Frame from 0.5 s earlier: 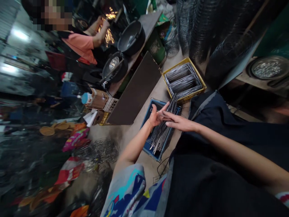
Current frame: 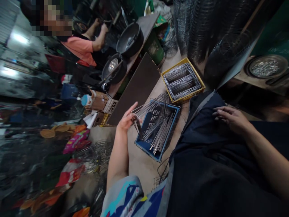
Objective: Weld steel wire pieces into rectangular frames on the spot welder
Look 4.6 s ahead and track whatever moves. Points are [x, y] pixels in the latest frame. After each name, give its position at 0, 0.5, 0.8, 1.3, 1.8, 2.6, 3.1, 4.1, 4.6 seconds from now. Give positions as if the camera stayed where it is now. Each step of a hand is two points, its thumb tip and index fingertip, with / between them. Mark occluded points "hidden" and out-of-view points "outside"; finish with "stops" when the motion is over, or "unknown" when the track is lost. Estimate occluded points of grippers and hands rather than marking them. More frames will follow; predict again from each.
bunch of rectangular wire frames: [151, 116] [148, 106] [163, 90] [218, 98] [213, 121] [208, 120] stops
rectangular wire frame: hidden hidden hidden hidden hidden [217, 111] [223, 107] [210, 104] [214, 109]
left hand: [133, 115]/[137, 104] [121, 92]/[130, 83] [149, 72]/[155, 66] [217, 107]/[224, 87] [210, 122]/[215, 107] [207, 112]/[202, 113] [212, 105]/[209, 98] [205, 102]/[204, 105] [206, 108]/[201, 112]
right hand: [217, 111]/[214, 110] [227, 115]/[225, 114] [225, 117]/[223, 117] [238, 122]/[233, 120] [249, 126]/[243, 124] [245, 130]/[244, 123] [244, 129]/[242, 123] [227, 105]/[225, 103] [228, 107]/[231, 107]

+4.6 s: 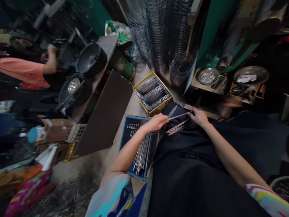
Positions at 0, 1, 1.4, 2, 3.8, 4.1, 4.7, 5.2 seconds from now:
rectangular wire frame: [177, 117] [178, 125] [177, 122] [177, 122] [226, 135] [218, 142] [211, 129] [212, 124]
straight steel wire rod: hidden hidden hidden hidden hidden hidden outside [247, 119]
left hand: [168, 120]/[165, 124] [169, 133]/[170, 134] [167, 130]/[168, 131] [168, 124]/[167, 126] [188, 123]/[183, 112] [182, 143]/[176, 127] [177, 138]/[171, 123] [175, 137]/[169, 121]
right hand: [189, 112]/[192, 111] [190, 123]/[185, 122] [186, 118]/[185, 119] [187, 115]/[187, 115] outside outside outside [235, 154]/[236, 134]

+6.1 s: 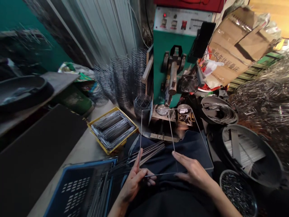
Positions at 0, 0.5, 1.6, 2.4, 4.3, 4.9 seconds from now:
rectangular wire frame: [174, 142] [175, 139] [173, 126] [167, 93] hidden [175, 124]
straight steel wire rod: [173, 136] [174, 134] [172, 126] [165, 91] hidden [175, 127]
left hand: [146, 167]/[140, 152] [147, 165]/[141, 149] [149, 150]/[142, 136] [149, 106]/[143, 99] unknown
right hand: [179, 175]/[172, 153] [181, 171]/[174, 151] [174, 153]/[170, 138] [172, 106]/[173, 99] [231, 180]/[233, 180] [227, 180]/[228, 180]

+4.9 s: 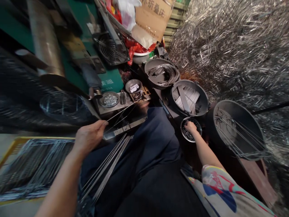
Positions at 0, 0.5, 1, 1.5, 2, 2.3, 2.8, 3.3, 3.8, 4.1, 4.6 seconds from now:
rectangular wire frame: [123, 115] [115, 117] [116, 116] [107, 117] [99, 115] [92, 118] [93, 114] [89, 108] [88, 108] [86, 107] [90, 106]
straight steel wire rod: [124, 118] [118, 122] [117, 124] [110, 123] [100, 128] [91, 127] [92, 123] [88, 118] [87, 117] [84, 118] [88, 118]
small steel wire piece: hidden hidden [177, 119] [168, 118] [107, 109] [96, 109] [96, 108] [94, 104] [92, 102] [91, 101] [95, 100]
left hand: [108, 124]/[108, 125] [96, 126]/[101, 127] [97, 125]/[102, 125] [86, 128]/[93, 129] [81, 133]/[90, 132] [78, 135]/[86, 135] [82, 137]/[89, 134] [80, 134]/[87, 132] [78, 133]/[86, 131] [75, 131]/[84, 131] [75, 126]/[85, 126]
right hand: [186, 127]/[187, 126] [189, 126]/[191, 127] [178, 119]/[179, 117] [169, 119]/[170, 119] [106, 109]/[113, 113] [95, 109]/[103, 112] [96, 108]/[103, 112] [93, 106]/[100, 108] [91, 105]/[99, 106] [90, 103]/[98, 106] [95, 100]/[102, 104]

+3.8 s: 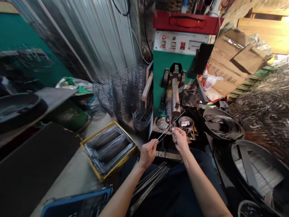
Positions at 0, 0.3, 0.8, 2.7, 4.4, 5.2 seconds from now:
rectangular wire frame: hidden hidden hidden hidden [186, 181] [174, 177]
left hand: [157, 142]/[159, 143] [157, 141]/[158, 143] [158, 138]/[160, 140] [88, 165]/[92, 164] [146, 196]/[143, 182] outside/[134, 192]
right hand: [172, 129]/[173, 131] [172, 128]/[173, 131] [175, 127]/[175, 130] [171, 177]/[173, 179] unknown

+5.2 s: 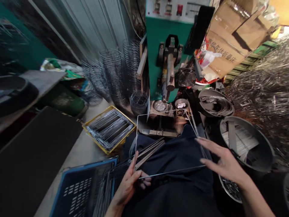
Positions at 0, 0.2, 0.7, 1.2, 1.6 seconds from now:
rectangular wire frame: [168, 143] [170, 143] [174, 143] [175, 143] [173, 140]
straight steel wire rod: [195, 133] [186, 135] [177, 134] [165, 138] [173, 136]
left hand: [141, 169]/[135, 155] [144, 166]/[138, 152] [147, 165]/[140, 151] stops
right hand: [204, 157]/[199, 140] [188, 159]/[182, 145] [182, 161]/[177, 147] [173, 168]/[166, 152] [179, 167]/[173, 151]

